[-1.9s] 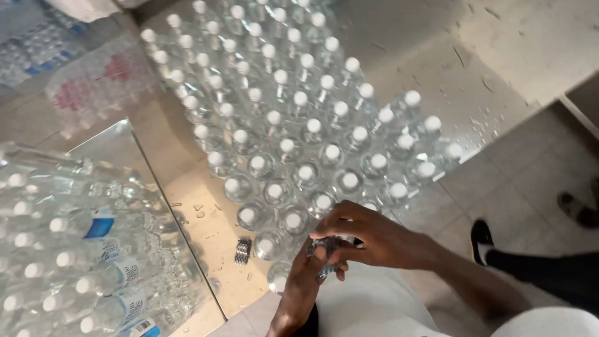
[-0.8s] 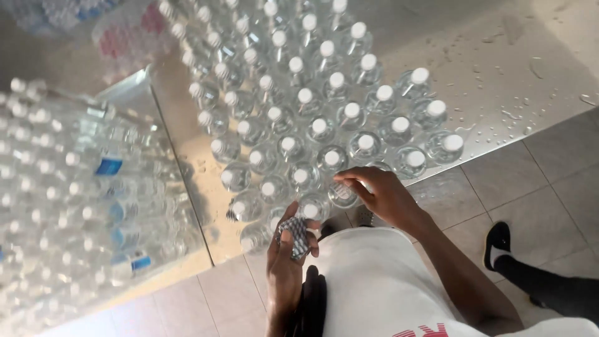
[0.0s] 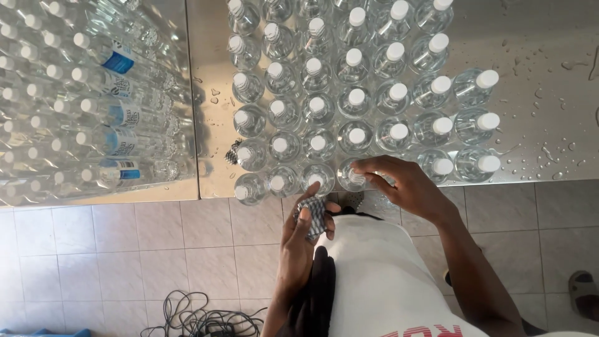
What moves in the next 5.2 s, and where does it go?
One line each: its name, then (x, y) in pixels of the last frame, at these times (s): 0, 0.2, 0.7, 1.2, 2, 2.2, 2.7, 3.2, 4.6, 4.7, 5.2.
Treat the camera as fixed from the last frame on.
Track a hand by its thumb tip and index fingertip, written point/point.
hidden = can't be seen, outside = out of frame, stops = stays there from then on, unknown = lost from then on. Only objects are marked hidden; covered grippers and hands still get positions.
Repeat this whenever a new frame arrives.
stack of striped plastic cap seals: (313, 216) (304, 209) (299, 206) (300, 206) (300, 208) (296, 208) (301, 205) (305, 208) (295, 200) (299, 195) (308, 183)
left hand: (307, 212)/(318, 186) (298, 204)/(312, 179) (292, 200)/(308, 176) (292, 201)/(310, 178) (292, 202)/(310, 180) (288, 203)/(307, 180) (292, 200)/(311, 178) (298, 202)/(318, 180) (287, 194)/(308, 172) (291, 188)/(312, 169) (303, 174)/(322, 157)
right hand: (366, 179)/(354, 170) (362, 178)/(356, 168) (362, 166)/(351, 161) (366, 169)/(353, 165) (363, 189)/(358, 169) (354, 190)/(346, 164) (354, 186)/(344, 163) (356, 194)/(352, 159) (357, 140)/(348, 127) (355, 151)/(350, 134) (359, 145)/(350, 122)

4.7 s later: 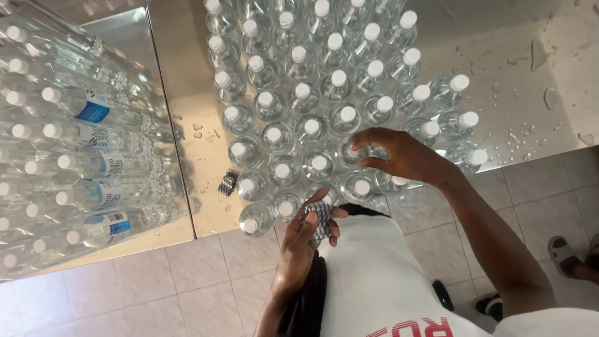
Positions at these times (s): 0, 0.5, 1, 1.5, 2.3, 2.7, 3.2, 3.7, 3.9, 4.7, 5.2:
stack of striped plastic cap seals: (318, 220) (326, 206) (325, 204) (321, 211) (325, 215) (321, 215) (320, 211) (323, 211) (319, 212) (321, 211) (324, 210)
clear plastic cap seal: hidden hidden hidden hidden (331, 197) (345, 118) (348, 113) stops
left hand: (312, 214)/(324, 191) (321, 199)/(332, 178) (320, 198)/(333, 177) (316, 204)/(329, 181) (324, 208)/(342, 187) (317, 207)/(329, 183) (314, 205)/(324, 180) (318, 205)/(327, 180) (315, 205)/(325, 182) (318, 201)/(333, 190) (319, 202)/(333, 179)
right hand: (361, 167)/(353, 151) (360, 160)/(348, 139) (359, 162)/(348, 150) (369, 164)/(348, 134) (340, 205)/(328, 187) (350, 123)/(344, 113) (353, 123)/(346, 109) (355, 125)/(339, 113) (357, 121)/(341, 114) (328, 218)/(313, 196) (334, 196)/(322, 183)

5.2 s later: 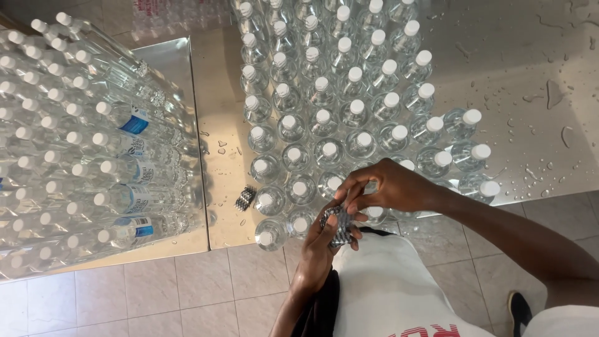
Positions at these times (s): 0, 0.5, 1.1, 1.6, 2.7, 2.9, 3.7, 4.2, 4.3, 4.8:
stack of striped plastic cap seals: (338, 226) (330, 228) (336, 224) (335, 219) (330, 219) (326, 223) (324, 218) stops
clear plastic cap seal: (343, 203) (352, 95) (356, 105) stops
clear plastic cap seal: hidden hidden hidden hidden (351, 76) (349, 61) (355, 71) stops
left hand: (334, 216)/(347, 197) (324, 219)/(333, 195) (331, 214)/(340, 194) (331, 211)/(339, 190) (326, 209)/(335, 187) (319, 212)/(329, 189) (320, 207)/(329, 187) stops
right hand: (348, 212)/(337, 199) (355, 93)/(345, 86) (361, 114)/(360, 107) (364, 121)/(348, 93) (355, 72)/(351, 64) (354, 54)/(347, 53) (357, 72)/(358, 66) (358, 67)/(358, 65) (358, 70)/(358, 69) (359, 81)/(347, 50)

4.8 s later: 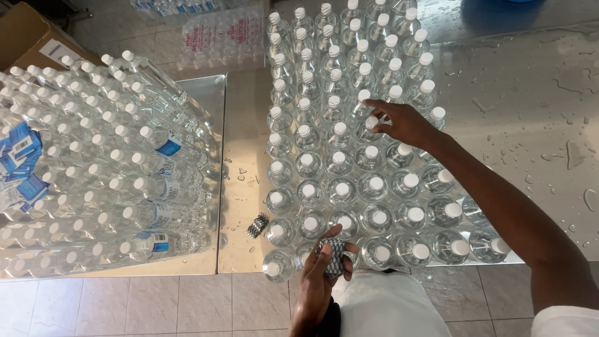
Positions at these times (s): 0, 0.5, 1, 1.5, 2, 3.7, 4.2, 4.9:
stack of striped plastic cap seals: (333, 256) (333, 260) (328, 255) (335, 270) (323, 262) hidden (331, 222) (337, 239)
clear plastic cap seal: hidden hidden hidden (332, 249) (362, 121) (364, 95) stops
left hand: (328, 247)/(340, 229) (329, 248)/(341, 230) (320, 246)/(332, 224) (329, 257)/(348, 240) (314, 251)/(330, 229) unknown
right hand: (375, 131)/(365, 102) (374, 133)/(364, 121) (355, 194)/(344, 178) (339, 252)/(330, 242) (363, 121)/(359, 115) (361, 107)/(355, 82) (345, 207)/(332, 186) (356, 153)/(347, 146)

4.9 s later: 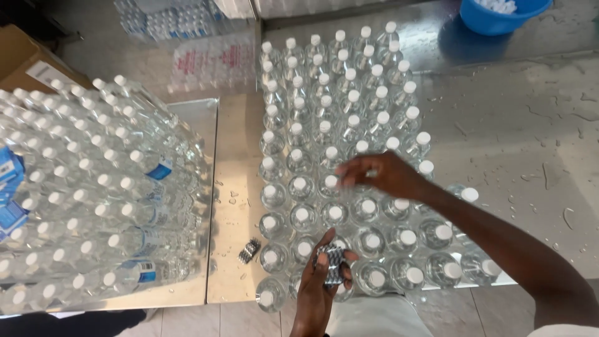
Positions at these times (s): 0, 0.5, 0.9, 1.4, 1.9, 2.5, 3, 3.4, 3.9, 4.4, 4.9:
stack of striped plastic cap seals: (331, 265) (314, 272) (317, 269) (313, 271) (314, 271) (336, 264) (331, 265) (310, 266) stops
clear plastic cap seal: (343, 183) (349, 91) (352, 95) (352, 96) (352, 95) (352, 95) (352, 95) (352, 95) (352, 95) hidden hidden
clear plastic cap seal: hidden hidden hidden hidden hidden hidden (334, 195) (346, 62) (348, 72) stops
left hand: (322, 254)/(331, 232) (302, 263)/(310, 243) (306, 260)/(315, 240) (303, 262)/(310, 243) (304, 264)/(314, 243) (327, 249)/(343, 242) (322, 252)/(334, 235) (297, 259)/(314, 242) stops
right hand: (347, 179)/(339, 172) (350, 85)/(343, 79) (353, 103)/(349, 92) (351, 104)/(345, 92) (353, 105)/(347, 81) (335, 259)/(320, 245) (340, 195)/(329, 186) (346, 57)/(342, 56) (348, 73)/(347, 68) (353, 63)/(351, 61) (347, 74)/(348, 73)

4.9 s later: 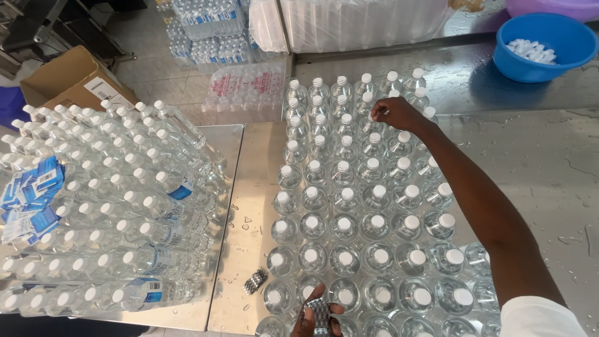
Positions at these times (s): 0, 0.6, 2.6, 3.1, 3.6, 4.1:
stack of striped plastic cap seals: (319, 315) (320, 322) hidden hidden (310, 315) (341, 317)
clear plastic cap seal: hidden hidden (363, 89) (363, 95) (364, 101) (364, 101)
right hand: (372, 119)/(373, 117) (370, 123)/(364, 112) (364, 84)/(358, 79) (362, 100)/(364, 95) (367, 107)/(366, 79) (341, 318)/(331, 291)

